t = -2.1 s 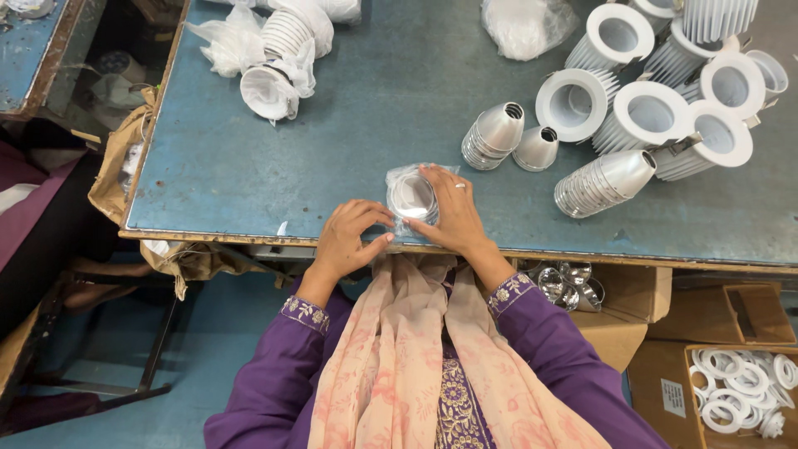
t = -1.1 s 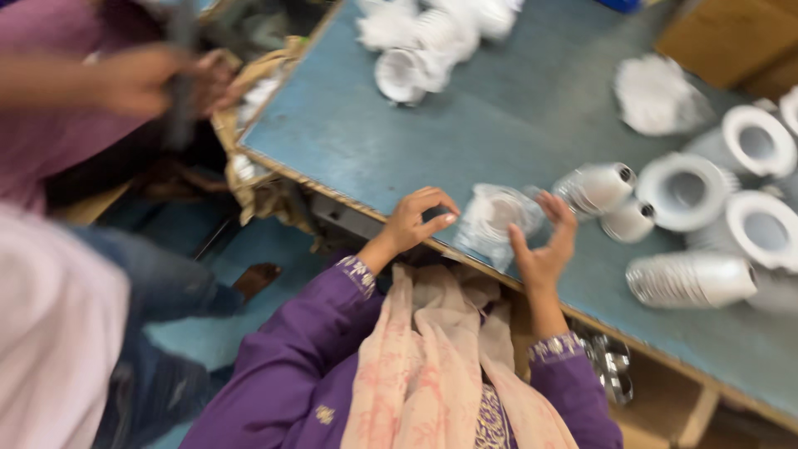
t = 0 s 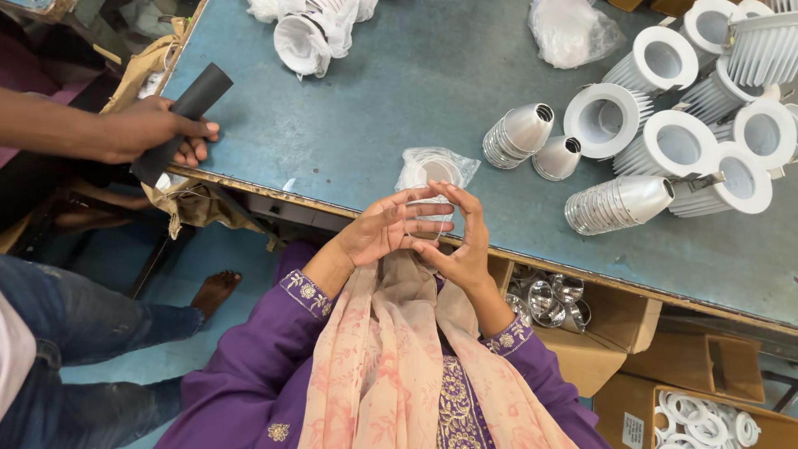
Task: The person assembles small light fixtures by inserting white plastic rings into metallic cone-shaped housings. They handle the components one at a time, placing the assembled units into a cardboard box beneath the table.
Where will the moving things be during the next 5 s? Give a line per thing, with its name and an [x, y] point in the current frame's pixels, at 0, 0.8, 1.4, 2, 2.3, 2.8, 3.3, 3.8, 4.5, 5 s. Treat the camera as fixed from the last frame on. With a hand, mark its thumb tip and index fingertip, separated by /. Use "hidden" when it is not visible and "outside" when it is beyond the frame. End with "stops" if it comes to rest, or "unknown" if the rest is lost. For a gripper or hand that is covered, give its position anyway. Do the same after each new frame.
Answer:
clear round lens: [431, 216] [369, 162] [366, 165] [369, 169] [374, 168] [403, 183] [429, 208] [430, 210] [428, 216] [425, 218]
silver cone reflector: [559, 157] [552, 153] [546, 149] [542, 137] [478, 183] [465, 187] [451, 205] [444, 213] [441, 219] [438, 221]
left hand: [398, 204]/[438, 190] [341, 160]/[360, 130] [344, 166]/[359, 133] [346, 168]/[361, 135] [356, 172]/[368, 137] [401, 207]/[396, 154] [427, 241]/[433, 184] [427, 243]/[433, 187] [426, 248]/[433, 189] [425, 251]/[433, 193]
right hand: [413, 241]/[449, 187] [530, 135]/[552, 116] [524, 130]/[545, 124] [567, 155]/[552, 141] [509, 192]/[492, 180] [484, 197]/[483, 192] [461, 224]/[463, 222] [455, 232]/[457, 224] [451, 238]/[453, 233] [451, 241]/[452, 235]

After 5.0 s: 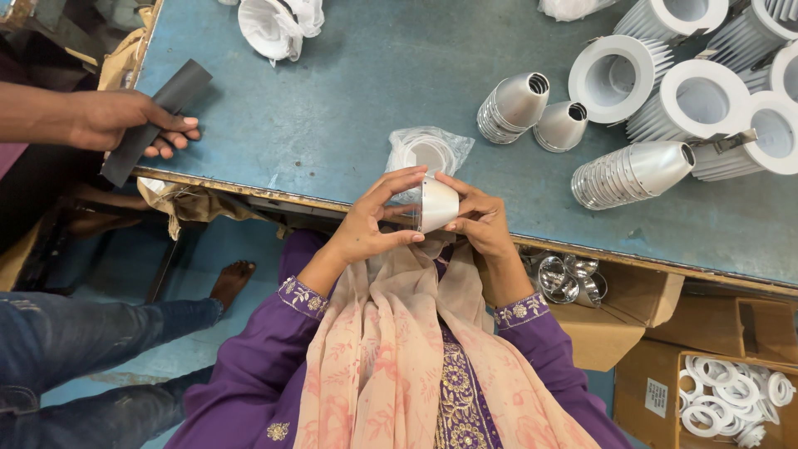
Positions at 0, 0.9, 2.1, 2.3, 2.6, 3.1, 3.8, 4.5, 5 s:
clear round lens: [419, 205] [436, 202] [458, 239] [459, 241] [424, 234] [431, 238] [437, 242] [448, 259] [462, 263]
silver cone reflector: [436, 205] [439, 206] [458, 236] [460, 238] [425, 224] [433, 231] [442, 236] [450, 256] [465, 258]
left hand: [420, 240]/[424, 178] [432, 230]/[454, 187] [442, 246]/[456, 205] [443, 249]/[454, 205] [433, 234]/[431, 197] [446, 250]/[451, 219] [441, 247]/[445, 225] [447, 238]/[461, 230] [423, 200]/[446, 197]
right hand: [449, 226]/[451, 219] [434, 225]/[457, 170] [450, 235]/[455, 224] [449, 237]/[454, 227] [458, 236]/[460, 228] [458, 249]/[454, 207] [461, 251]/[450, 214] [461, 257]/[450, 223] [468, 264]/[458, 231]

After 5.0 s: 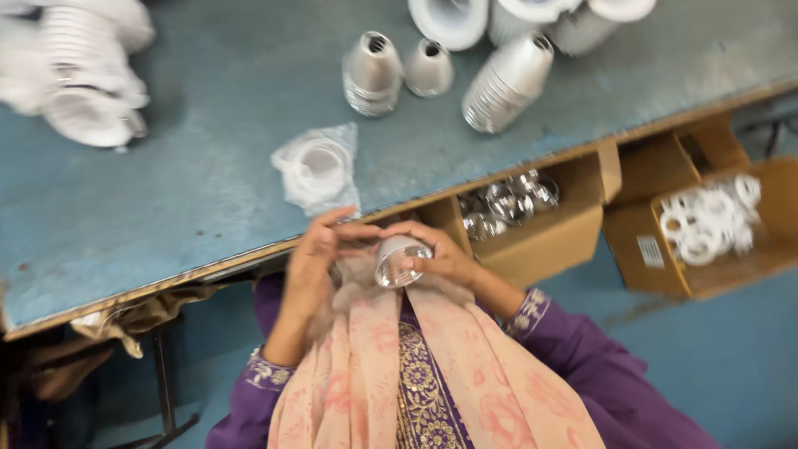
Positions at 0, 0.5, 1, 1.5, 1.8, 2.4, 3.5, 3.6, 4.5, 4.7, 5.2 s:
clear round lens: [401, 266] [502, 240] hidden hidden hidden hidden hidden hidden hidden hidden hidden
silver cone reflector: [403, 259] [503, 239] hidden hidden hidden hidden hidden hidden hidden hidden hidden
clear round lens: hidden hidden hidden hidden hidden [329, 160] [281, 155] [282, 162] [318, 194] stops
left hand: [325, 230]/[354, 214] [267, 182]/[271, 176] [267, 186]/[272, 178] [279, 194]/[276, 181] [291, 203]/[282, 191] [358, 199]/[346, 141] [251, 145]/[266, 119] [238, 153]/[263, 125] [307, 194]/[310, 157] [311, 197]/[314, 159] [311, 201]/[314, 165]
right hand: [406, 264]/[387, 236] [503, 233]/[511, 223] [469, 190]/[469, 189] [488, 212]/[481, 205] [432, 240]/[438, 244] [372, 174]/[383, 178] [371, 180]/[380, 183] [374, 181]/[383, 185] [315, 228]/[309, 163] [313, 231]/[302, 163] [314, 235]/[298, 175]

